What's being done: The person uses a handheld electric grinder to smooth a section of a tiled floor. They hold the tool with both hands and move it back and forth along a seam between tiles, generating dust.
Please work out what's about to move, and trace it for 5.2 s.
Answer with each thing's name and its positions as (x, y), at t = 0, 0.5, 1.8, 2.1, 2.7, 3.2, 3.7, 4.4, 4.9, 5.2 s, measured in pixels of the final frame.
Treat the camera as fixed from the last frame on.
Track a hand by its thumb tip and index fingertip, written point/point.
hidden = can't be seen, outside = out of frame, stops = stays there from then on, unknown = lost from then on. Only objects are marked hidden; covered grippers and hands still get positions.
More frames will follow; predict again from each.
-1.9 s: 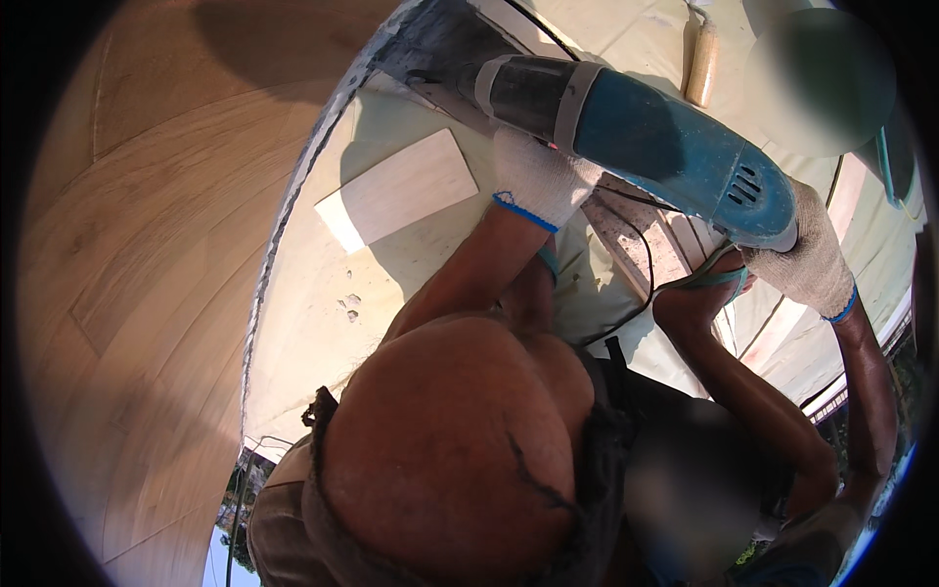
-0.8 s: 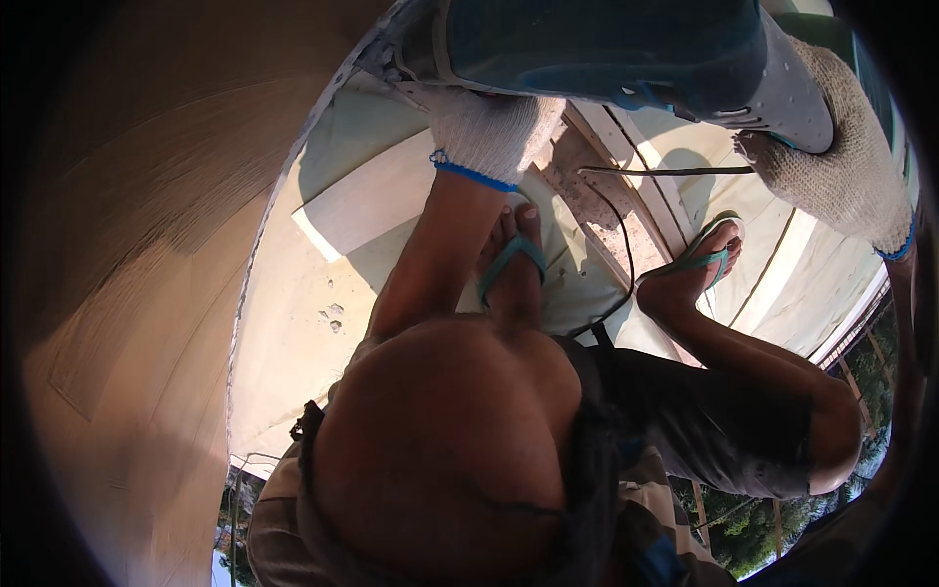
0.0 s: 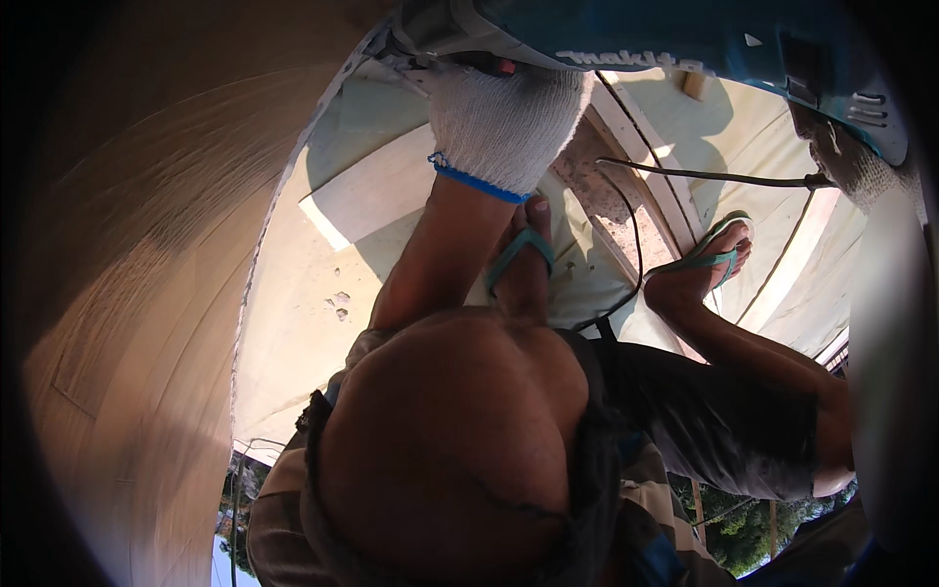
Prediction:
left hand: (558, 88)/(543, 55) (546, 120)/(520, 79) (579, 103)/(565, 74) (571, 134)/(549, 97) (554, 103)/(534, 72) (564, 121)/(543, 86) (539, 115)/(519, 80) (574, 132)/(564, 101) (543, 116)/(531, 85) (544, 110)/(532, 78)
right hand: (758, 183)/(754, 112) (751, 226)/(754, 159) (745, 230)/(732, 141) (735, 262)/(732, 191) (706, 210)/(678, 133) (759, 256)/(755, 159) (687, 245)/(670, 159) (705, 273)/(694, 209) (676, 231)/(663, 178) (658, 236)/(640, 157)

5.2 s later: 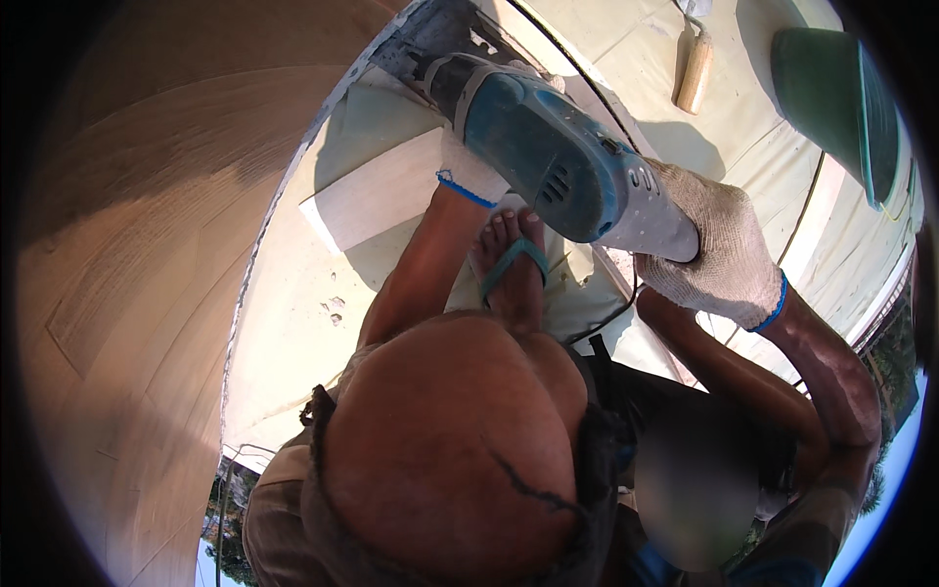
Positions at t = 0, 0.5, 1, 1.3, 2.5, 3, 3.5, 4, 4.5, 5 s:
left hand: (534, 123)/(523, 91) (506, 116)/(516, 93) (507, 105)/(498, 77) (560, 138)/(547, 108) (524, 107)/(517, 86) (521, 120)/(533, 109) (493, 113)/(505, 110) (467, 80)/(497, 74) (477, 101)/(507, 90) (469, 96)/(501, 85)
right hand: (642, 250)/(626, 173) (664, 275)/(652, 191) (619, 191)/(609, 127) (674, 267)/(658, 201) (633, 243)/(617, 176) (643, 245)/(632, 191) (629, 220)/(617, 175) (626, 221)/(617, 165) (651, 267)/(635, 203) (644, 254)/(631, 192)

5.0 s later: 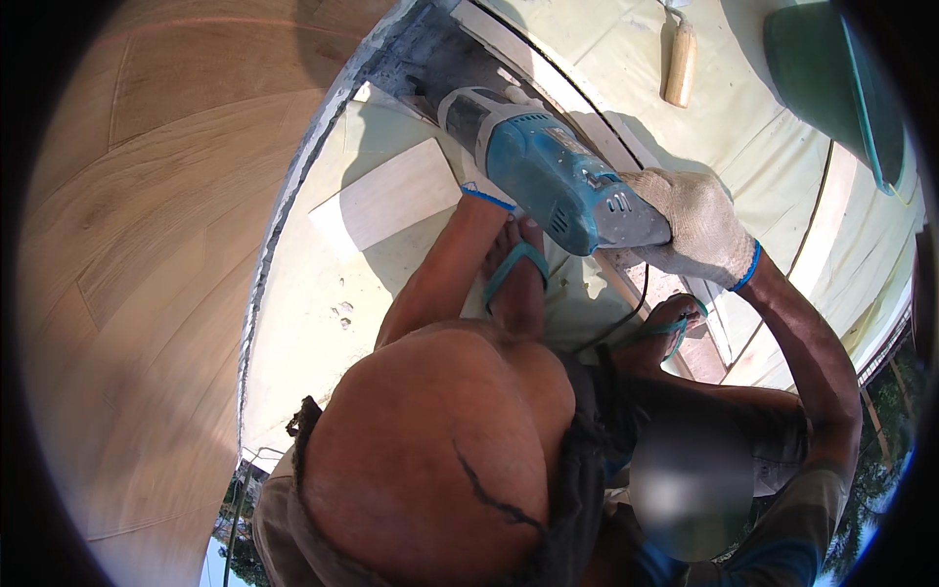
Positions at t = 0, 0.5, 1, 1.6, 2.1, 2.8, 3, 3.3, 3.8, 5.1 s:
left hand: (478, 107)/(505, 96) (461, 98)/(487, 89) (542, 123)/(539, 110) (532, 114)/(530, 100) (537, 126)/(535, 104) (556, 136)/(544, 116) (541, 132)/(532, 108) (531, 140)/(524, 111) (494, 106)/(505, 84) (496, 85)/(498, 62)
right hand: (633, 249)/(614, 185) (610, 218)/(595, 160) (642, 252)/(632, 198) (611, 232)/(606, 179) (629, 244)/(614, 179) (624, 266)/(614, 188) (622, 257)/(610, 187) (616, 256)/(601, 190) (594, 222)/(588, 161) (554, 187)/(549, 133)

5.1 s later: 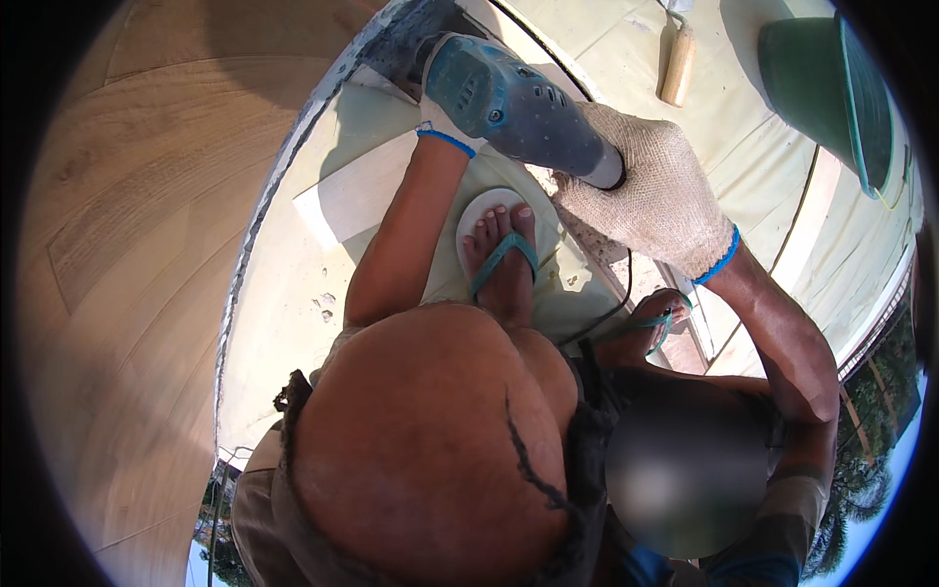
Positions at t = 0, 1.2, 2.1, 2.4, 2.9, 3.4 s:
left hand: (485, 73)/(487, 50) (438, 34)/(456, 6) (492, 36)/(524, 16) (475, 57)/(509, 42) (460, 76)/(498, 63) (450, 69)/(472, 54)
right hand: (565, 182)/(559, 126) (517, 101)/(531, 68) (665, 196)/(656, 132) (645, 241)/(640, 174) (599, 236)/(596, 175) (555, 194)/(553, 139)

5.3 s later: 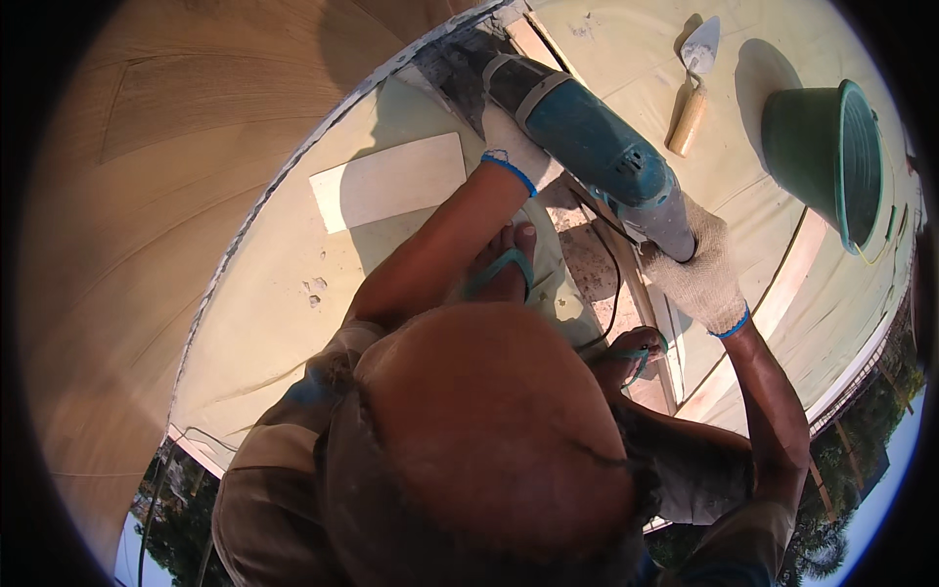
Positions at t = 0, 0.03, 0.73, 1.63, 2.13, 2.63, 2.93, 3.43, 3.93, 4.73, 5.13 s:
left hand: (495, 78)/(531, 72) (497, 77)/(535, 69) (511, 64)/(543, 59) (495, 37)/(528, 21) (489, 37)/(520, 20) (507, 87)/(536, 77) (493, 82)/(524, 73) (491, 97)/(516, 94) (479, 105)/(502, 102) (508, 138)/(529, 136) (506, 115)/(523, 109)
right hand: (648, 252)/(639, 205) (653, 253)/(644, 206) (679, 211)/(670, 181) (609, 123)/(631, 101) (606, 128)/(628, 110) (613, 255)/(616, 223) (615, 247)/(615, 215) (556, 231)/(566, 182) (568, 273)/(578, 214) (570, 298)/(576, 245) (573, 270)/(577, 222)

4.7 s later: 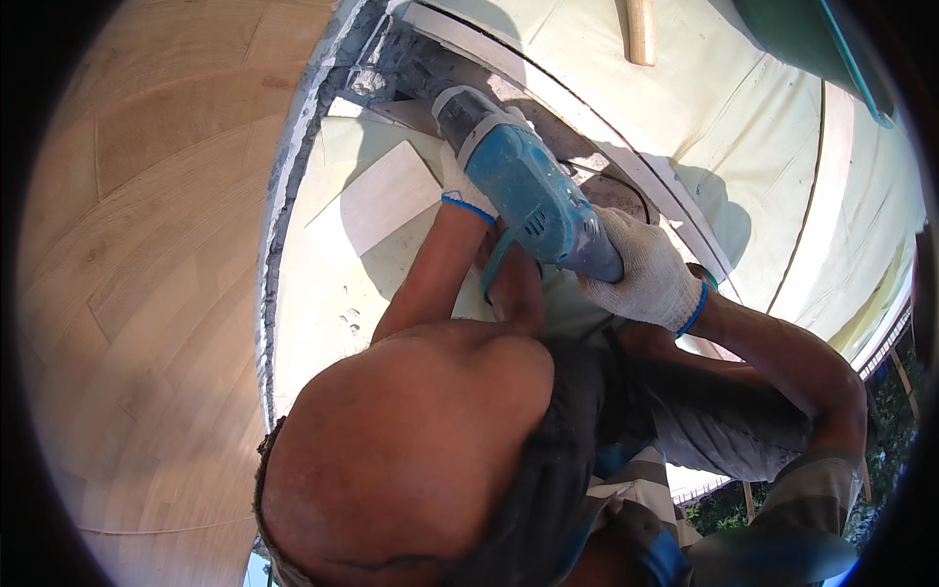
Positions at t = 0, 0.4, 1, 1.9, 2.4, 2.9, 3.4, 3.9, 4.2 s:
left hand: (485, 119)/(510, 108) (475, 97)/(494, 83) (442, 60)/(464, 43) (427, 75)/(443, 60) (471, 68)/(469, 49) (471, 78)/(500, 65) (443, 66)/(466, 50) (426, 54)/(446, 32) (418, 58)/(441, 42)
right hand: (587, 274)/(579, 215) (578, 246)/(569, 192) (514, 186)/(517, 146) (483, 184)/(483, 140) (486, 189)/(493, 148) (587, 255)/(578, 205) (560, 231)/(561, 178) (506, 170)/(514, 137) (490, 178)/(500, 145)

